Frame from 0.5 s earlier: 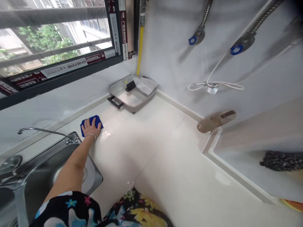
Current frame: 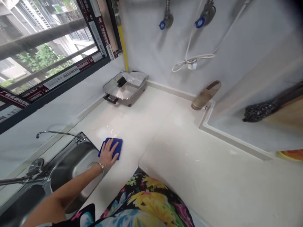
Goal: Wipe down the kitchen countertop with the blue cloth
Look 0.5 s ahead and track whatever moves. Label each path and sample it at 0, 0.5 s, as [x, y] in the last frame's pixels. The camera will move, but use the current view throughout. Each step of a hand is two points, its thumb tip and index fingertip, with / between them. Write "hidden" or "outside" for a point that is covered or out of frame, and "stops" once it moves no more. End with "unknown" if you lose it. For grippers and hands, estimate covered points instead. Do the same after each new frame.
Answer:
blue cloth: [111, 148] [141, 157]
left hand: [117, 153]/[118, 143] [143, 168]/[150, 157]

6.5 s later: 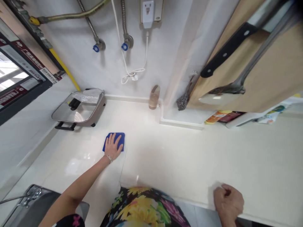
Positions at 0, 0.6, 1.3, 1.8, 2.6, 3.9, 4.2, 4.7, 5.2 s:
blue cloth: [114, 142] [149, 165] [190, 158] [190, 154] [251, 174] [221, 128] [228, 133] [262, 187] [195, 183]
left hand: [121, 144]/[120, 136] [155, 178]/[160, 165] [192, 168]/[199, 159] [144, 142]/[141, 134] [141, 143]/[136, 136] [141, 143]/[135, 136] [142, 143]/[136, 136] stops
right hand: [222, 190]/[221, 186] [221, 189]/[223, 185] [223, 188]/[225, 183] [182, 154]/[185, 145] [241, 174]/[244, 165] [214, 128]/[214, 122] [222, 135]/[220, 127] [252, 187]/[257, 176] [185, 187]/[189, 173]

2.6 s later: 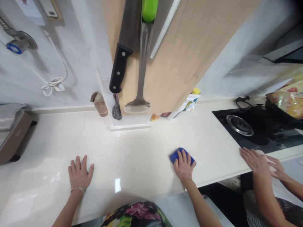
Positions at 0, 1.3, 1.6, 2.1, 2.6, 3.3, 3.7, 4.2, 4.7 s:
blue cloth: [182, 158] [163, 125] [167, 128] [188, 165] [146, 185] [133, 191] [161, 190] [114, 200] [58, 212]
left hand: [91, 165]/[85, 157] [91, 164]/[84, 157] [92, 164]/[85, 157] [94, 165]/[86, 156] [93, 166]/[87, 157] [70, 178]/[69, 170] [23, 219]/[11, 215] [29, 221]/[14, 218] [31, 221]/[16, 217]
right hand: [177, 160]/[179, 152] [158, 126]/[159, 120] [164, 131]/[163, 124] [184, 168]/[186, 158] [139, 193]/[141, 177] [129, 201]/[124, 187] [157, 201]/[155, 184] [109, 219]/[104, 202] outside/[43, 220]

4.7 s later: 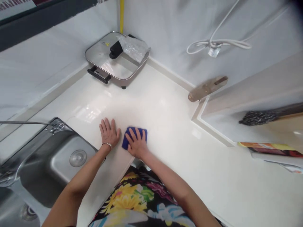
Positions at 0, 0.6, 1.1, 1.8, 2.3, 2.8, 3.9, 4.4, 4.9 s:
blue cloth: [134, 138] [174, 137] [227, 159] [188, 128] [181, 108] [182, 103] [143, 82] [121, 107] [131, 131]
right hand: [129, 147]/[126, 135] [169, 141]/[170, 131] [222, 156]/[229, 153] [182, 128]/[188, 122] [176, 110]/[178, 103] [177, 105]/[181, 98] [138, 83]/[141, 77] [118, 113]/[116, 104] [132, 138]/[124, 129]

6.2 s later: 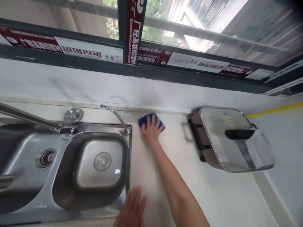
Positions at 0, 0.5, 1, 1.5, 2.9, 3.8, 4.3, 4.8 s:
blue cloth: [151, 124] [138, 167] outside outside outside outside outside outside
left hand: [135, 220]/[147, 199] [133, 223]/[138, 213] [122, 215]/[122, 195] [132, 208]/[132, 189] [195, 203]/[193, 182] [193, 201]/[193, 183] [192, 201]/[192, 182] [190, 199]/[190, 181]
right hand: [145, 125]/[149, 117] [134, 175]/[128, 161] outside outside outside outside outside outside

